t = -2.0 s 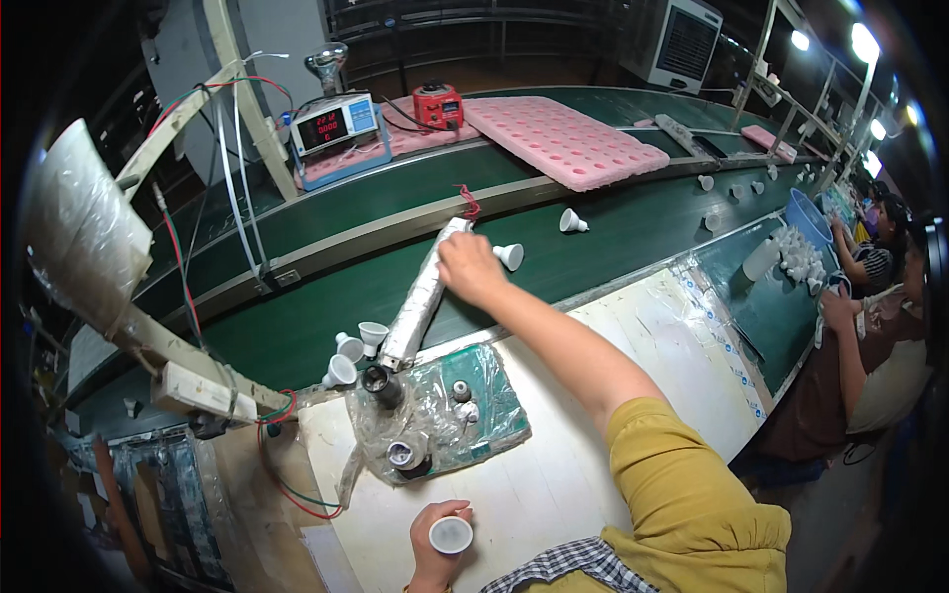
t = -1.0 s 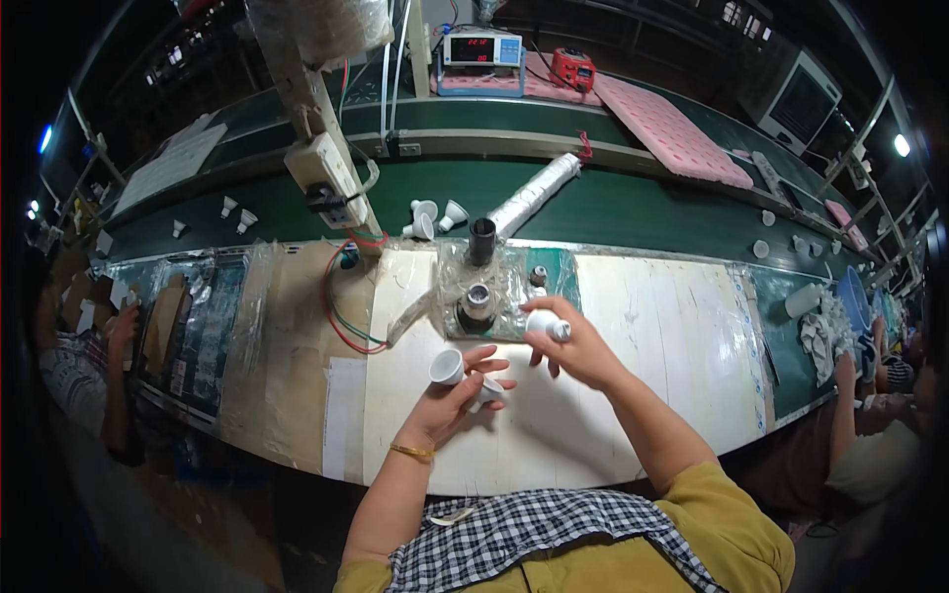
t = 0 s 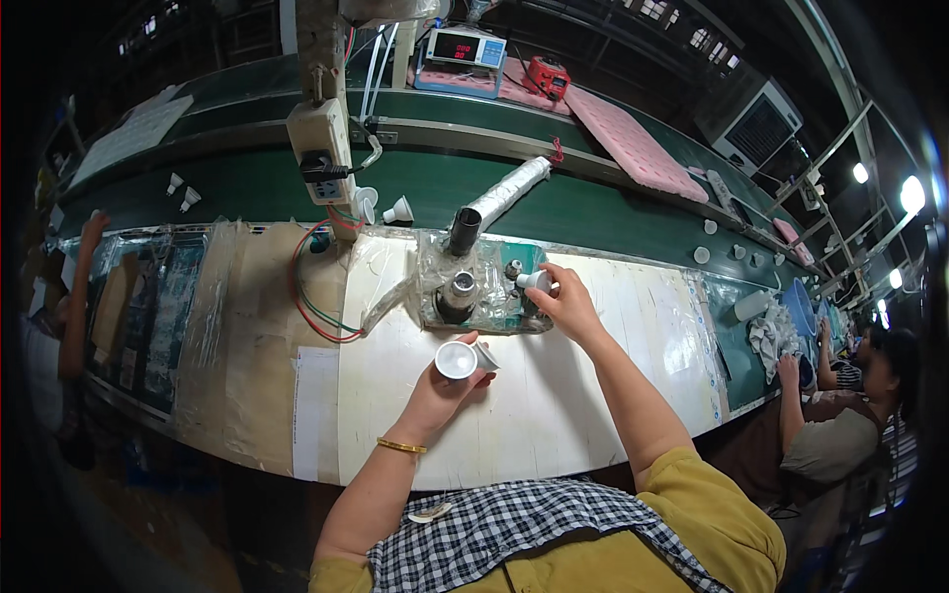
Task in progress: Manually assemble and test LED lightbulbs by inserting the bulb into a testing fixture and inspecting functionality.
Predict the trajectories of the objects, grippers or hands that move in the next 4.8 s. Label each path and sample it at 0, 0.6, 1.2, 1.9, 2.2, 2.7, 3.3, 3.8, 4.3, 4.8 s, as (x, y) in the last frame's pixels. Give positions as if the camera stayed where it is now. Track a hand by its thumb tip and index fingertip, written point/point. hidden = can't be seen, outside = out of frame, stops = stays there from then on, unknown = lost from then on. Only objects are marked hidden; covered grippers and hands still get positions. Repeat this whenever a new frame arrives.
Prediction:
white LED bulb: (455, 360) (448, 361) (442, 356) (537, 284) (535, 286) (525, 293) (549, 305) (547, 281) (543, 262) (538, 244)
white LED bulb: (535, 282) (547, 289) (492, 351) (549, 307) (548, 308) (543, 321) hidden hidden hidden hidden
white LED bulb: (485, 357) (483, 357) (469, 354) (482, 360) (484, 361) (478, 353) (523, 302) (528, 283) (537, 285) (516, 244)
right hand: (528, 293)/(541, 272) (531, 299)/(543, 271) (490, 365)/(487, 334) (537, 264)/(541, 291) (535, 263)/(545, 289) (527, 287)/(528, 292) (529, 323)/(534, 289) (536, 299)/(544, 267) (539, 304)/(545, 267) (519, 261)/(527, 235)

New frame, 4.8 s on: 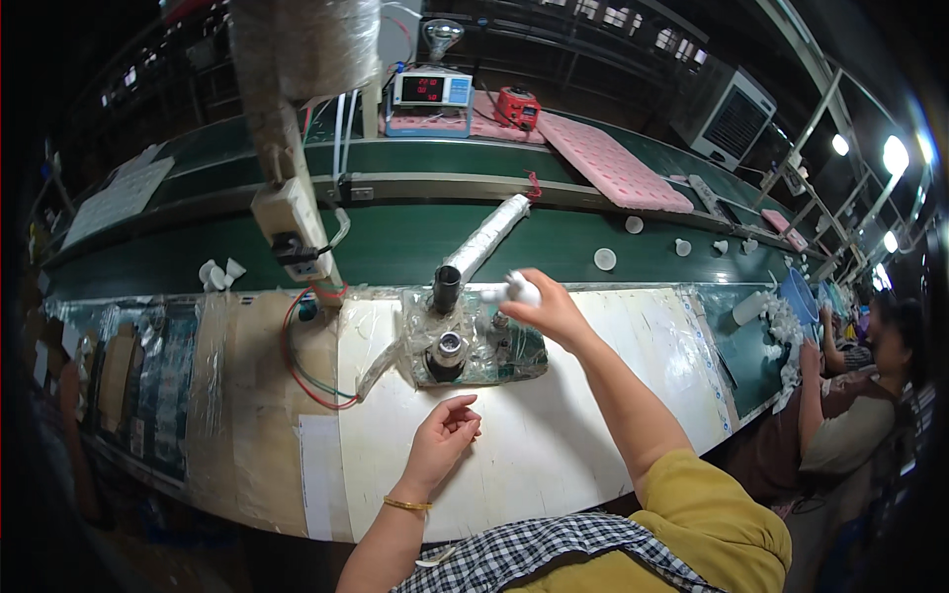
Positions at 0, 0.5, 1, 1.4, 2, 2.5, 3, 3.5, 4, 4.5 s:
white LED bulb: (520, 289) (369, 225) stops
white LED bulb: (497, 295) (397, 256) stops
white LED bulb: (605, 259) (605, 259) hidden hidden hidden hidden (502, 435) (472, 444) (466, 439) (469, 449)
white LED bulb: (635, 224) (635, 224) (635, 224) (645, 225) hidden hidden (512, 425) (476, 422) (451, 411) (453, 423)
white LED bulb: (682, 248) (682, 248) (682, 248) (682, 248) (617, 267) (593, 380) (547, 411) (540, 366) (523, 339) (523, 339)
left hand: (475, 425)/(474, 400) (456, 434)/(459, 403) (419, 422)/(421, 403) (407, 430)/(403, 406) (411, 424)/(411, 401) (508, 427)/(509, 412) (469, 410)/(501, 401) (452, 407)/(489, 399) (447, 409)/(468, 392) (445, 409)/(470, 406)
right hand: (503, 310)/(509, 281) (435, 223)/(440, 212) (574, 227)/(583, 211) (627, 241)/(634, 230) (592, 289)/(589, 271) (549, 396)/(551, 372) (518, 403)/(508, 378) (537, 376)/(534, 345) (536, 347)/(521, 319) (533, 343)/(517, 318)

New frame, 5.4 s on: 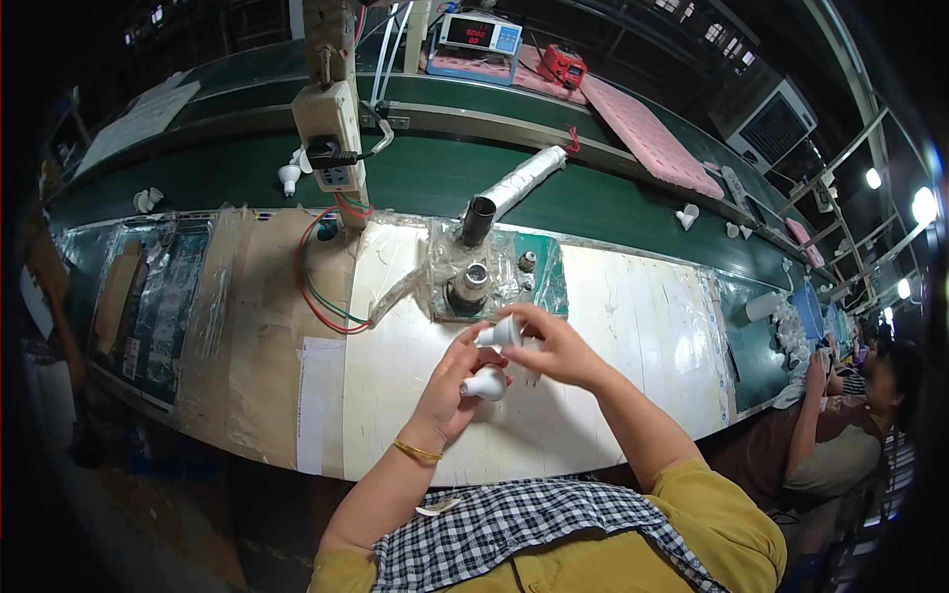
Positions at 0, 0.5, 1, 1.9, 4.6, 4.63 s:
white LED bulb: (485, 385) (480, 360) (495, 368) (519, 323) (456, 209) (456, 209)
white LED bulb: (497, 335) (544, 273) (562, 279) (555, 321) (288, 168) (288, 168)
white LED bulb: (531, 347) hidden hidden (543, 353) (443, 171) (443, 171)
white LED bulb: (691, 211) (691, 211) (691, 211) (691, 211) (566, 293) (550, 313)
white LED bulb: (684, 219) (684, 219) (684, 219) (684, 219) (585, 330) (565, 353)
left hand: (470, 345)/(486, 330) (488, 360)/(487, 329) (487, 359)/(498, 346) (490, 357)/(485, 331) (495, 374)/(495, 328) (499, 378)/(498, 332)
right hand: (507, 353)/(501, 314) (540, 291)/(553, 261) (539, 296)/(548, 264) (530, 333)/(536, 304) (540, 344)/(545, 316) (529, 352)/(532, 322)

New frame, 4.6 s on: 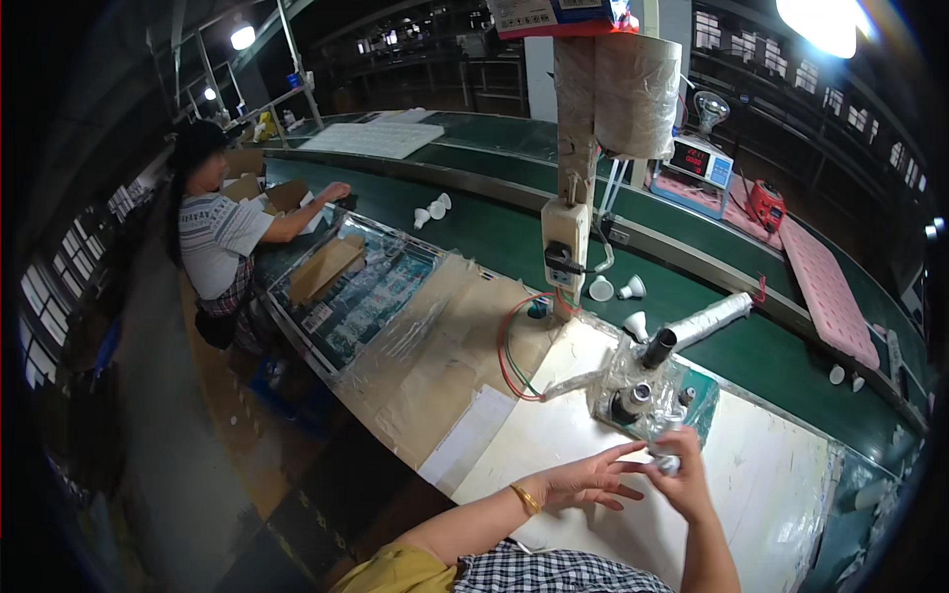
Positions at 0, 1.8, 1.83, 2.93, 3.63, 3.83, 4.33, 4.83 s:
white LED bulb: (670, 431) (695, 402) (695, 402) hidden hidden hidden (619, 252) (619, 252)
white LED bulb: (667, 464) (622, 461) (623, 460) (688, 405) (691, 401) (695, 329) (630, 281) (630, 281)
white LED bulb: (836, 374) (836, 374) (836, 374) (836, 374) (836, 374) (836, 374) (836, 374) (765, 421)
white LED bulb: (857, 382) (857, 382) (857, 382) (857, 382) (857, 382) (857, 382) (857, 382) (796, 338)
left hand: (615, 475)/(633, 440) (612, 462)/(619, 449) (612, 462)/(619, 448) (616, 457)/(628, 446) (611, 459)/(623, 448) (610, 458)/(621, 448) (584, 452)/(598, 443) (597, 450)/(615, 441)
right hand: (650, 466)/(663, 440) (691, 427)/(682, 400) (690, 428)/(683, 402) (691, 401)/(702, 402) (686, 399)/(696, 401) (682, 337)/(688, 332) (709, 296)/(712, 289) (790, 340)/(802, 327)

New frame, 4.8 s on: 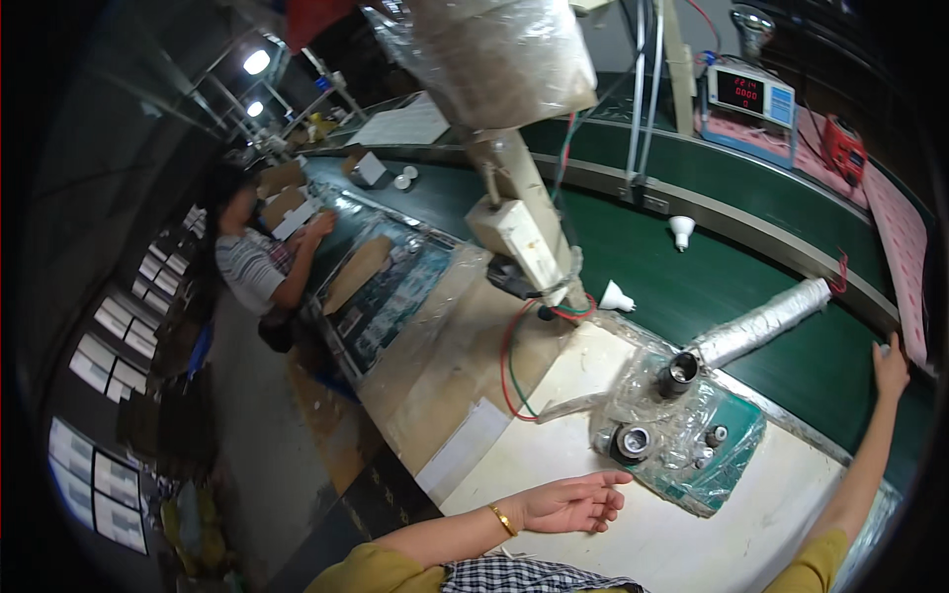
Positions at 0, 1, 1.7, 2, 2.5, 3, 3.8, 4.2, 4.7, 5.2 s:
white LED bulb: (708, 534) (563, 546) (604, 513) (610, 506) (622, 495) (712, 461) (736, 454) (721, 312) (560, 254) (560, 254)
white LED bulb: (884, 350) (484, 565) (614, 535) (628, 532) (625, 536) (614, 552) hidden hidden (617, 223) (617, 223)
white LED bulb: hidden hidden hidden hidden hidden hidden (897, 421) (897, 421) (897, 421) (901, 401)
left hand: (597, 491)/(628, 479) (616, 513)/(644, 501) (612, 516)/(644, 487) (614, 505)/(633, 490) (614, 500)/(632, 480) (610, 494)/(634, 470) (607, 496)/(628, 473) (601, 490)/(621, 465) (580, 485)/(605, 460) (571, 483)/(594, 454)
right hand: (878, 346)/(892, 330) (650, 487)/(682, 457) (714, 470)/(738, 433) (715, 471)/(734, 432) (703, 478)/(720, 447) (692, 473)/(722, 452) (709, 461)/(735, 450) (708, 336)/(727, 323) (817, 345)/(833, 330) (880, 401)/(895, 383)

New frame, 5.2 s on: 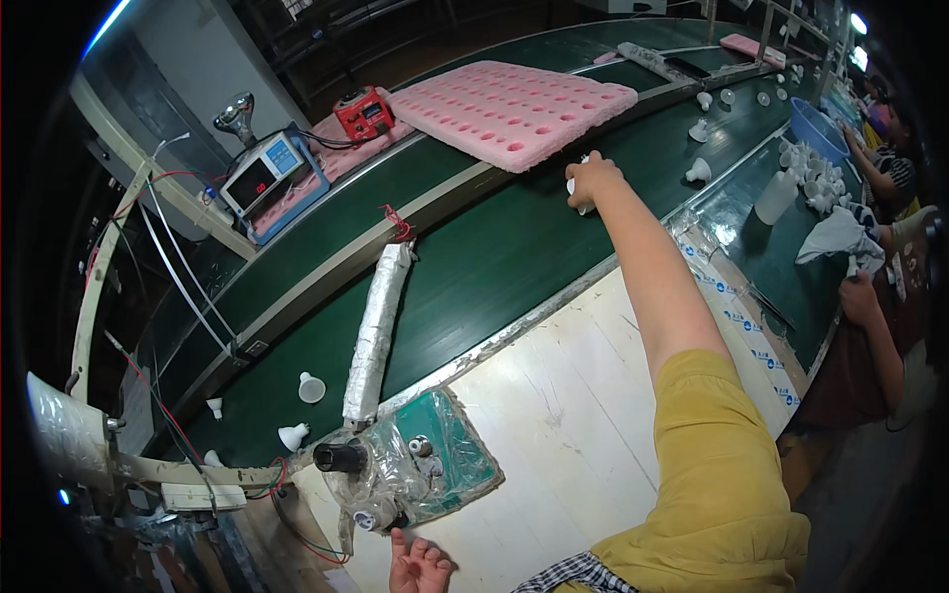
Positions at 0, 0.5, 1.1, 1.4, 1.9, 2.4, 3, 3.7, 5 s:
white LED bulb: (575, 190) (521, 307) outside outside (422, 514) (413, 507) (421, 533) (442, 526) outside
white LED bulb: hidden hidden (475, 467) (483, 466) (477, 479) (495, 476) (490, 471) (505, 347) (522, 450)
white LED bulb: hidden hidden (514, 474) (509, 480) (512, 500) hidden hidden (509, 485) (504, 465)
left hand: (408, 562)/(400, 530) (405, 552)/(404, 518) (446, 538)/(460, 505) (435, 545)/(444, 512) (453, 563)/(435, 514) (470, 560)/(442, 527) (460, 549)/(438, 536) (470, 547)/(450, 536) (458, 550)/(448, 534)
right hand: (572, 208)/(572, 180) (533, 304)/(511, 266) (472, 545)/(444, 511) (475, 537)/(453, 502) (471, 449)/(465, 406) (458, 445)/(456, 402) (469, 456)/(462, 431) (454, 443)/(465, 405) (468, 562)/(451, 522)

